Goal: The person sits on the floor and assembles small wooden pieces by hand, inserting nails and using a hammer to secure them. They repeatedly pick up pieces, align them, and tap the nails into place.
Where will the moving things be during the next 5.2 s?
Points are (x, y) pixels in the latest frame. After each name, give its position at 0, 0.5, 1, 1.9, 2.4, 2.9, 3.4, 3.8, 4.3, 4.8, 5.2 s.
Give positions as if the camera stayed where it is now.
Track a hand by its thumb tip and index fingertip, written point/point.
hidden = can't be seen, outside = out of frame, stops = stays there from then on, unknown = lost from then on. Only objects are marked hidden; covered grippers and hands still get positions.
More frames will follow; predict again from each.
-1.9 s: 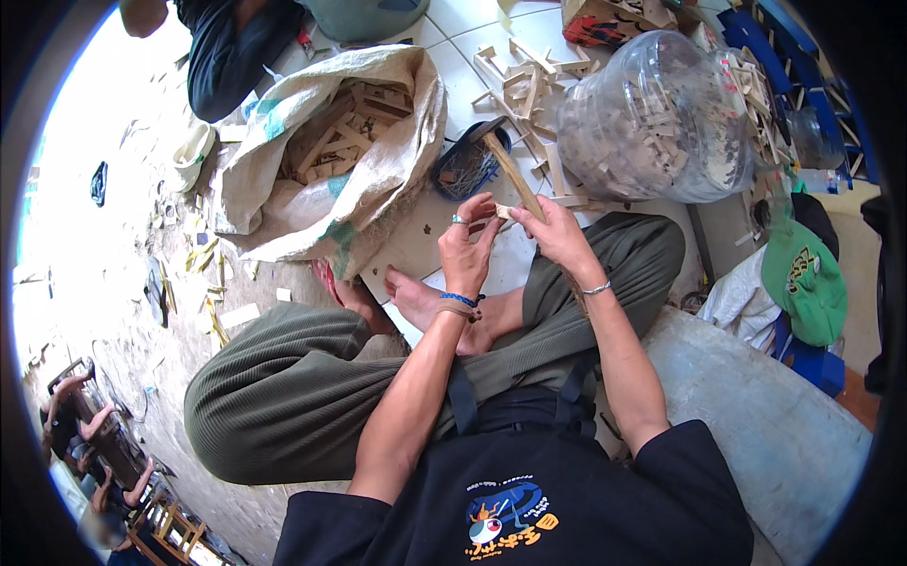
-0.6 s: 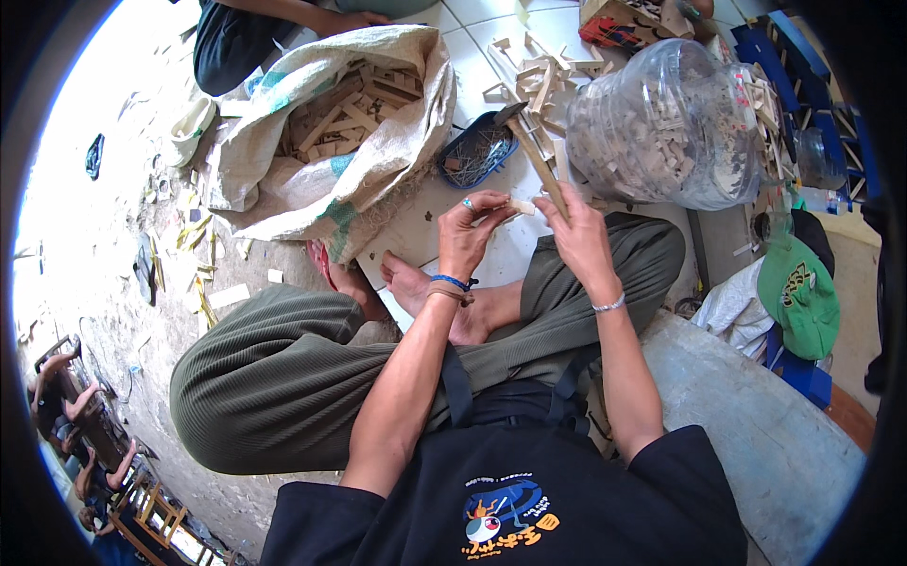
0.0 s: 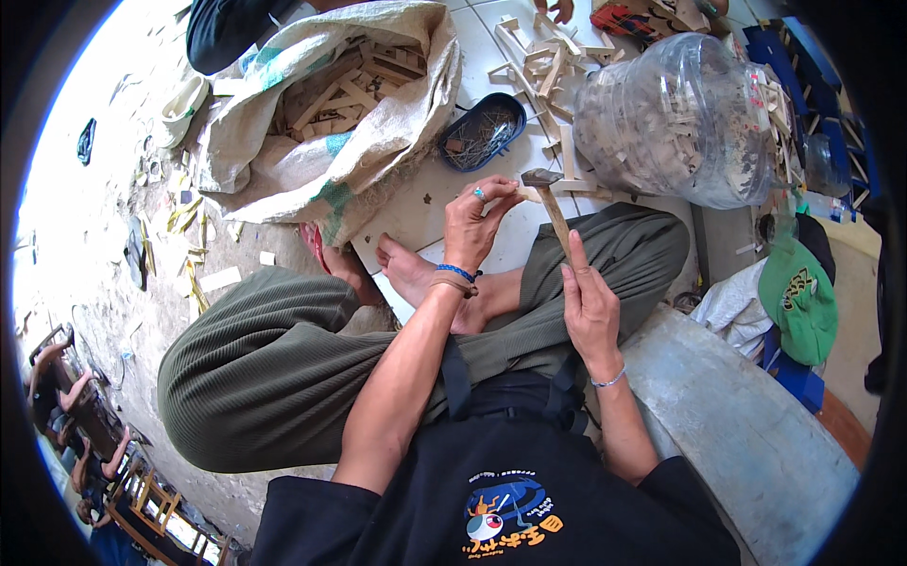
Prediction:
wooden-handled hammer: (560, 229) (561, 233) (556, 231) (550, 228) (559, 223) (574, 222) (606, 219) (626, 197) (661, 207) (664, 201) (670, 198)
L-shaped wooden strip assembly: (526, 192) (527, 193) (519, 189) (520, 184) (521, 183) (523, 184) (541, 182) (593, 200) (605, 214) (611, 237) (615, 261)
left hand: (517, 200)/(513, 188) (515, 199)/(514, 188) (511, 195)/(507, 180) (511, 191)/(490, 169) (512, 191)/(491, 169) (512, 194)/(492, 170) (536, 185)/(524, 165) (571, 199)/(577, 169) (580, 210)/(587, 196) (583, 238)/(607, 231) (587, 250)/(607, 253)
right hand: (564, 272)/(572, 232) (569, 276)/(573, 235) (565, 270)/(572, 231) (559, 264)/(565, 224) (563, 262)/(573, 222) (568, 265)/(582, 227) (585, 233)/(606, 206) (583, 224)/(598, 198) (627, 240)/(610, 236) (620, 248)/(603, 242) (623, 264)/(601, 260)

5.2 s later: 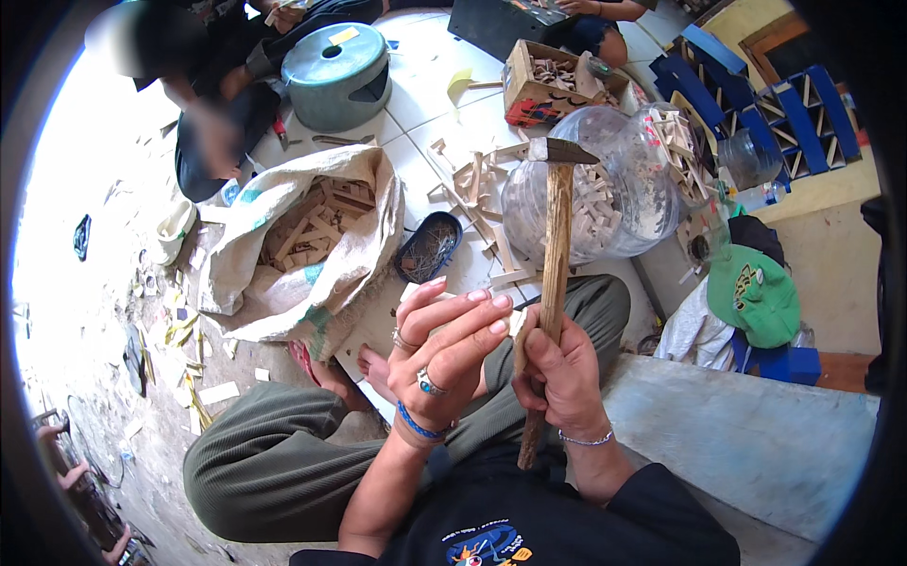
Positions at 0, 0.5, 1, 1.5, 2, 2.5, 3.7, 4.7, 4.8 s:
wooden-handled hammer: (556, 269) (566, 258) (590, 237) (541, 273) (589, 276) (577, 282) (604, 283) (522, 322) (540, 352)
L-shaped wooden strip assembly: (520, 328) (511, 333) (436, 311) (416, 302) (456, 300) (466, 302) (492, 295) (435, 294) (436, 298)
left hand: (499, 326)/(501, 324) (493, 318)/(497, 320) (442, 311)/(412, 287) (370, 305)/(372, 253) (394, 293)/(389, 250) (404, 284)/(415, 249) (451, 304)/(446, 256) (428, 292)/(424, 282) (432, 295)/(428, 282)
right hand: (528, 329)/(515, 331) (524, 331)/(518, 334) (525, 314)/(512, 290) (474, 350)/(487, 327) (494, 343)/(515, 320) (494, 351)/(512, 319) (530, 324)/(545, 305) (533, 343)/(542, 323) (554, 375)/(563, 355)

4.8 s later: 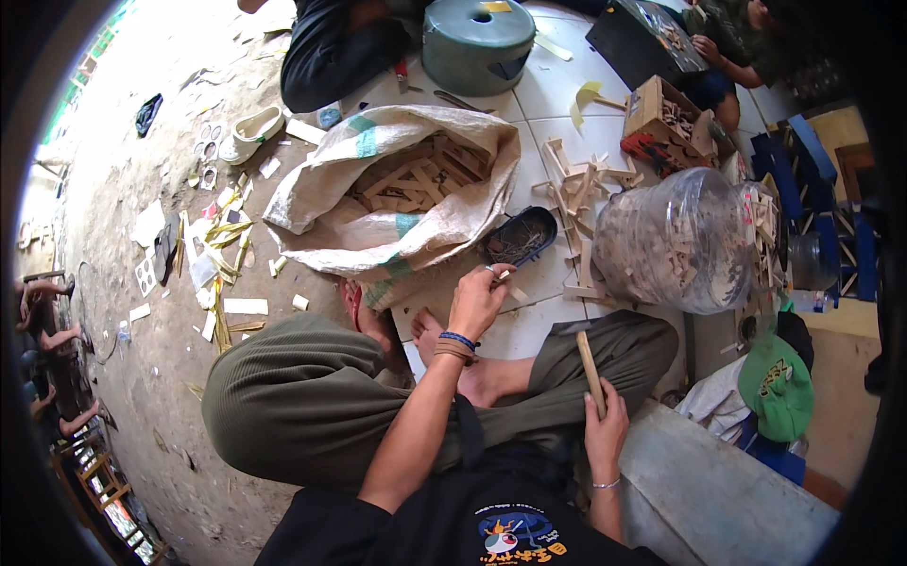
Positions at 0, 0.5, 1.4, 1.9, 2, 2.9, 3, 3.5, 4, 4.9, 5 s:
wooden-handled hammer: (591, 371) (585, 407) (586, 422) stops
short flat wooden piece: hidden hidden hidden hidden hidden (489, 216) (515, 242) (533, 281) (520, 274) (504, 284) (504, 283)
left hand: (508, 283)/(508, 269) (506, 296)/(502, 278) (521, 308)/(514, 276) (528, 308)/(515, 277) (526, 306)/(514, 278) (482, 286)/(481, 260) (493, 281)/(492, 256) (519, 280)/(520, 265) (483, 289)/(485, 266) (494, 301)/(496, 267) (496, 301)/(498, 267)
right hand: (591, 396)/(604, 381) (582, 416)/(602, 403) (428, 194)/(417, 179) (429, 212)/(426, 181) (429, 212)/(430, 187) (493, 233)/(503, 221) (517, 256)/(527, 240) (546, 293)/(545, 282) (534, 275)/(527, 269) (514, 282)/(515, 272) (514, 281)/(515, 271)

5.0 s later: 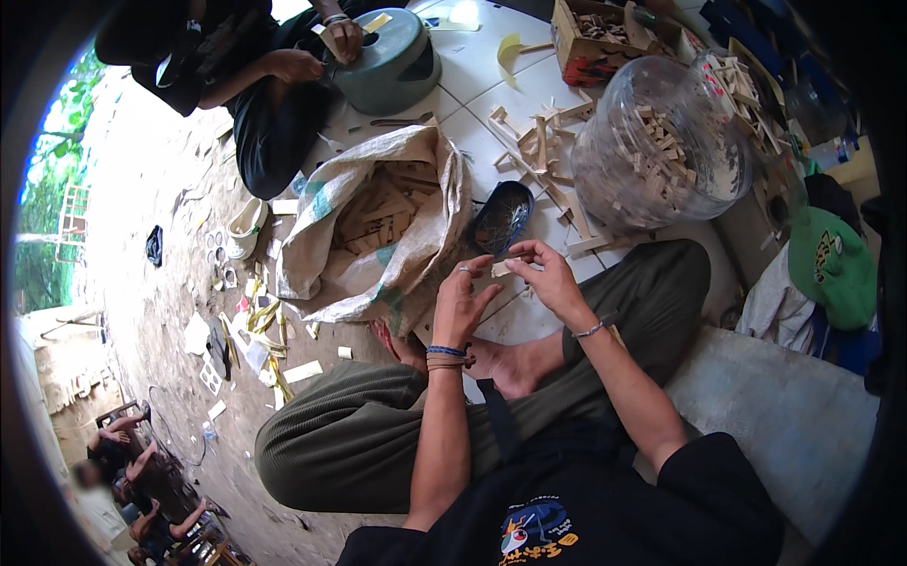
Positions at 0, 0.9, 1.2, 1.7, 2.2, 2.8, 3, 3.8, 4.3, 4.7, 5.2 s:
short flat wooden piece: (502, 269) (510, 266) (512, 265) (513, 259) (516, 258) (517, 262) (518, 260) (516, 262) (515, 265) (515, 262) hidden
small nail: hidden hidden hidden hidden hidden (522, 219) (539, 237) (516, 260) hidden hidden hidden
left hand: (501, 289)/(490, 257) (503, 279)/(496, 262) (506, 279)/(498, 262) (513, 272)/(504, 264) (520, 273)/(507, 267) (520, 275)/(508, 266) stops
right hand: (510, 263)/(511, 253) (520, 229)/(523, 223) (510, 220)/(499, 215) (510, 214)/(505, 213) (506, 216)/(499, 212) (524, 221)/(529, 220) (537, 234)/(543, 225) (523, 257)/(522, 251) (516, 261)/(519, 256) (518, 260)/(519, 255) (517, 265)/(512, 258)

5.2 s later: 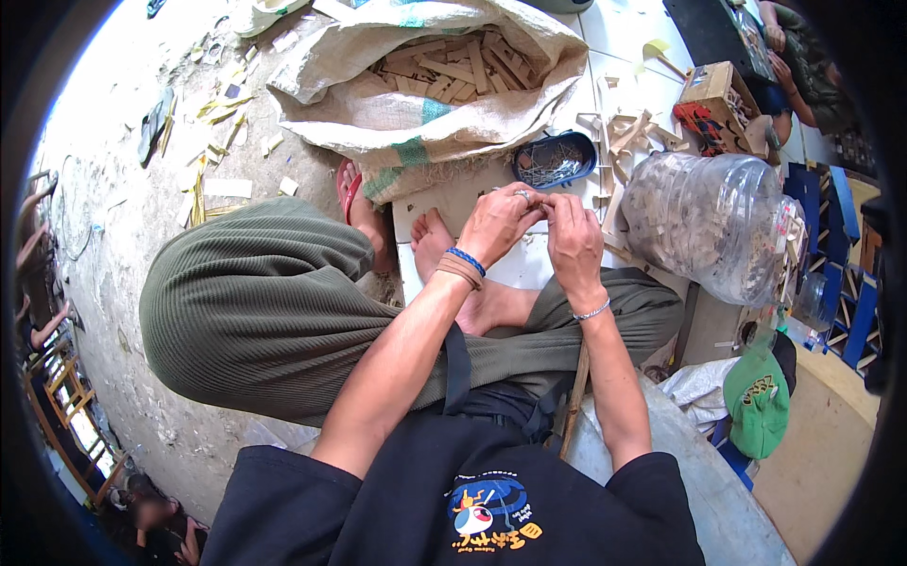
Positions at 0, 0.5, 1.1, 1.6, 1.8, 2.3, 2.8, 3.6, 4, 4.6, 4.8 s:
wooden-handled hammer: (577, 393) (577, 393) (577, 393) (577, 393) (577, 393) (577, 393) (577, 393) (577, 393) (577, 393) (599, 367) (620, 317)
right hand: (549, 210)/(549, 201) (550, 214)/(547, 199) (554, 205)/(555, 194) (553, 205)/(554, 191) (552, 205)/(554, 191) (552, 205)/(553, 192) (552, 203)/(552, 189) (548, 203)/(550, 191) (573, 208)/(580, 193) (574, 384)/(587, 381) (585, 357)/(602, 335)

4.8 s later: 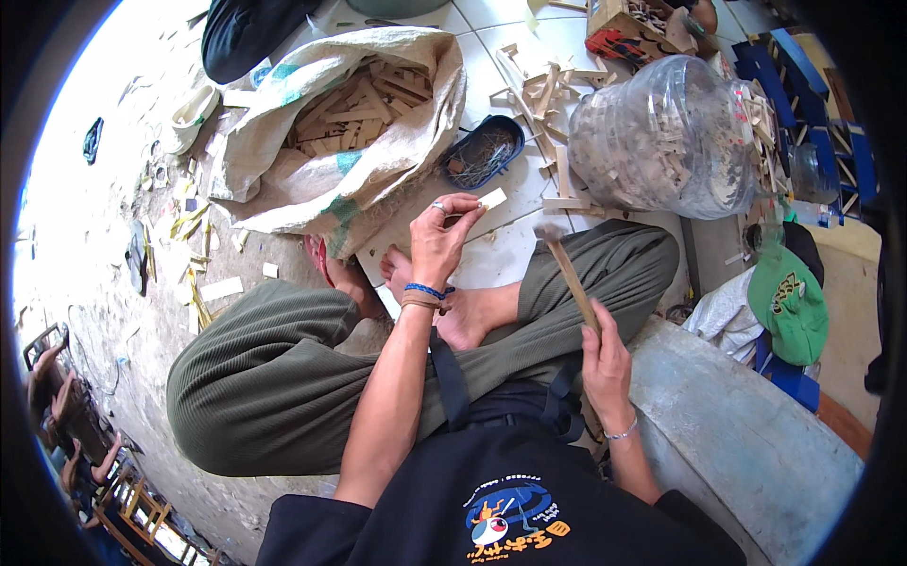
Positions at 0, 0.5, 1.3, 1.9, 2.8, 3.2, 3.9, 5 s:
wooden-handled hammer: (578, 290) (517, 244) (528, 244) (521, 243) (515, 247) (527, 243) (528, 246) (585, 352)
short flat wooden piece: (492, 200) (497, 197) (490, 200) (489, 203) (494, 194) (491, 198) (489, 198) (495, 151)
left hand: (478, 211)/(476, 206) (483, 210)/(478, 204) (483, 208)/(478, 203) (488, 212)/(479, 198) (482, 212)/(467, 187) (482, 211)/(467, 187) (481, 212)/(467, 185) (461, 162)/(473, 153)
right hand: (584, 331)/(593, 303) (547, 289)/(543, 250) (556, 293)/(550, 255) (546, 282)/(546, 245) (548, 294)/(538, 253) (548, 290)/(550, 254) (549, 291)/(546, 252) (585, 372)/(599, 347)

